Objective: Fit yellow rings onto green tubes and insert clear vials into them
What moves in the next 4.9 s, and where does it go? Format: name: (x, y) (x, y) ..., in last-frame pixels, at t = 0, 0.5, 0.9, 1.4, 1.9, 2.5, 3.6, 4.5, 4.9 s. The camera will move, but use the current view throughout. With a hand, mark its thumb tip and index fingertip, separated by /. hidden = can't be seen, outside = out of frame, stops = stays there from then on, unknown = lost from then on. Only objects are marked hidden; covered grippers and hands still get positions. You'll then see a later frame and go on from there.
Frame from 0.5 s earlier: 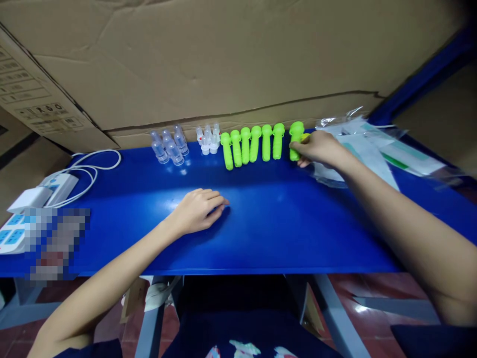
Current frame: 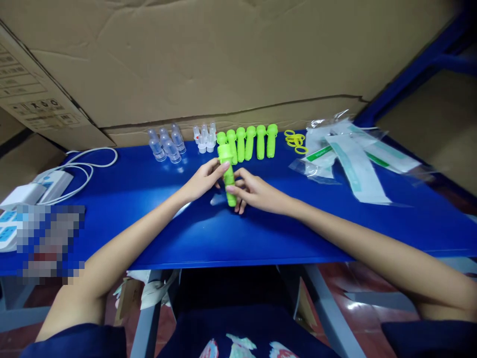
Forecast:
green plastic tube: (228, 176) (223, 189) (225, 192) (226, 196) (226, 183) (226, 192) (224, 190) (225, 192) (226, 194)
left hand: (233, 163)/(231, 169) (233, 172)/(228, 179) (235, 175)/(232, 181) (234, 181)/(228, 164) (241, 170)/(230, 161) (240, 175)/(221, 168) (237, 174)/(226, 160) (238, 178)/(223, 156) (239, 182)/(229, 160)

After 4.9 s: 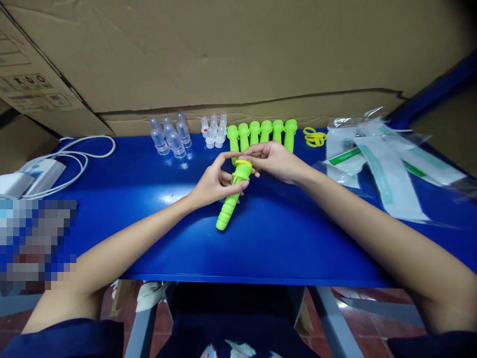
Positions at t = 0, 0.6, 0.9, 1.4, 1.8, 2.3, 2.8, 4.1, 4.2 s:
green plastic tube: (233, 196) (229, 193) (229, 194) (228, 196) (226, 196) (225, 195) (224, 193) (221, 178) (220, 178)
yellow ring: (244, 162) (239, 159) (236, 160) (240, 165) (238, 167) (239, 161) (240, 161) (230, 154) (228, 154)
left hand: (254, 187)/(241, 158) (249, 179)/(228, 163) (248, 183)/(228, 165) (251, 188)/(229, 170) (248, 190)/(228, 171) (248, 183)/(224, 166) (246, 181)/(226, 165) (239, 161)/(220, 152) (237, 159)/(219, 151)
right hand: (236, 161)/(239, 164) (244, 161)/(243, 161) (243, 158)/(241, 160) (244, 167)/(247, 167) (240, 185)/(241, 167) (241, 175)/(246, 165) (238, 175)/(250, 165) (235, 154)/(240, 159) (235, 153)/(236, 159)

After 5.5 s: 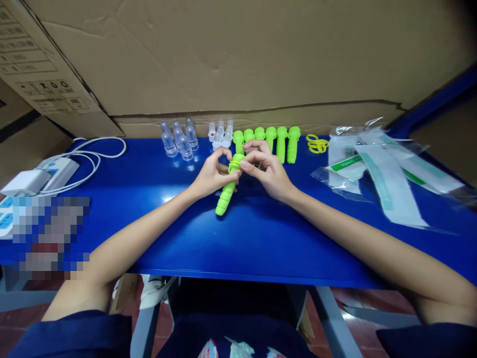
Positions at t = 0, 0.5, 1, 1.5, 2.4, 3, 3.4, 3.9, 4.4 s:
green plastic tube: (230, 185) (230, 182) (226, 182) (225, 182) (231, 179) (230, 176) (249, 168) (248, 175) (247, 177)
yellow ring: (236, 164) (237, 161) (233, 161) (231, 161) (233, 158) (233, 154) (247, 149) (245, 155) (244, 154)
left hand: (250, 174)/(229, 161) (250, 172)/(228, 157) (246, 170)/(225, 158) (244, 171)/(223, 157) (245, 167)/(224, 157) (246, 167)/(227, 153) (238, 157)/(240, 145) (243, 154)/(237, 155) (236, 152)/(234, 154)
right hand: (239, 164)/(240, 170) (241, 159)/(244, 165) (241, 162)/(240, 167) (239, 163)/(239, 166) (239, 161)/(237, 160) (220, 188)/(221, 155) (240, 180)/(233, 160) (238, 184)/(236, 169) (231, 185)/(234, 169)

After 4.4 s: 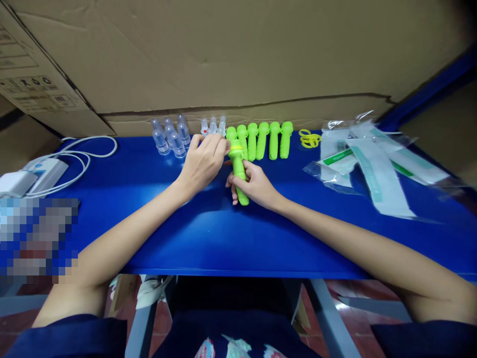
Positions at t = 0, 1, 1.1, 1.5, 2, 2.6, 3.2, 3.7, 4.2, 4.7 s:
green plastic tube: (239, 173) (238, 179) (239, 175) (242, 160) (242, 160) (240, 160) (239, 162) (240, 158) (242, 161) (242, 163)
left hand: (227, 148)/(226, 151) (224, 154)/(227, 158) (227, 152)/(226, 156) (238, 153)/(235, 149) (235, 152)/(232, 153) (234, 151)/(230, 153) (234, 152)/(233, 150) (235, 151)/(234, 146) (236, 155)/(236, 152) (238, 152)/(232, 154)
right hand: (223, 182)/(226, 166) (219, 178)/(229, 171) (223, 177)/(231, 168) (233, 171)/(235, 159) (236, 172)/(239, 153) (236, 177)/(240, 150) (237, 177)/(239, 149) (233, 176)/(245, 144) (228, 174)/(242, 153) (232, 175)/(242, 152)

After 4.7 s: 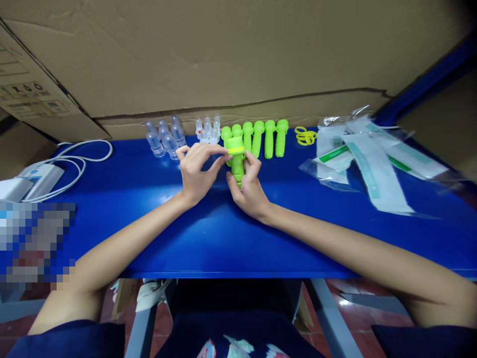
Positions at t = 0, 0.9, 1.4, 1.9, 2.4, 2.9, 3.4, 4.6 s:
green plastic tube: (237, 163) (235, 165) (233, 167) (233, 167) (234, 166) (233, 165) (243, 172) (240, 174)
left hand: (231, 153)/(226, 155) (230, 154)/(229, 146) (229, 153)/(226, 151) (229, 151)/(227, 152) (229, 154)/(227, 149) (231, 153)/(218, 138) (238, 156)/(231, 154) (234, 155)/(231, 157)
right hand: (228, 175)/(237, 152) (234, 161)/(223, 158) (232, 165)/(221, 162) (231, 167)/(221, 165) (231, 166)/(220, 159) (231, 165)/(220, 162) (244, 156)/(231, 175) (233, 164)/(231, 178)

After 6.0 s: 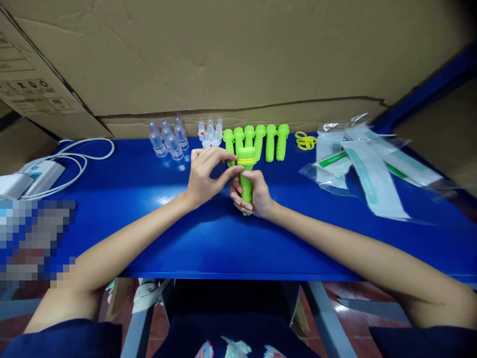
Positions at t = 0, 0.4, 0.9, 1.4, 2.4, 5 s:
green plastic tube: (247, 180) (245, 180) (285, 133) (299, 140) (294, 140) (294, 140)
yellow ring: (246, 160) (241, 158) (280, 115) (297, 127) hidden (288, 134)
green plastic tube: (282, 142) (282, 142) (282, 142) (282, 142) (285, 141) (233, 181)
left hand: (243, 166)/(235, 163) (240, 161)/(233, 160) (219, 150)/(223, 147) (221, 153)/(226, 154) (224, 156)/(228, 162) (248, 179)/(247, 177)
right hand: (239, 171)/(241, 190) (231, 170)/(232, 185) (272, 130)/(275, 138) (290, 138)/(296, 147) (284, 141)/(289, 147) (328, 113)/(326, 116)

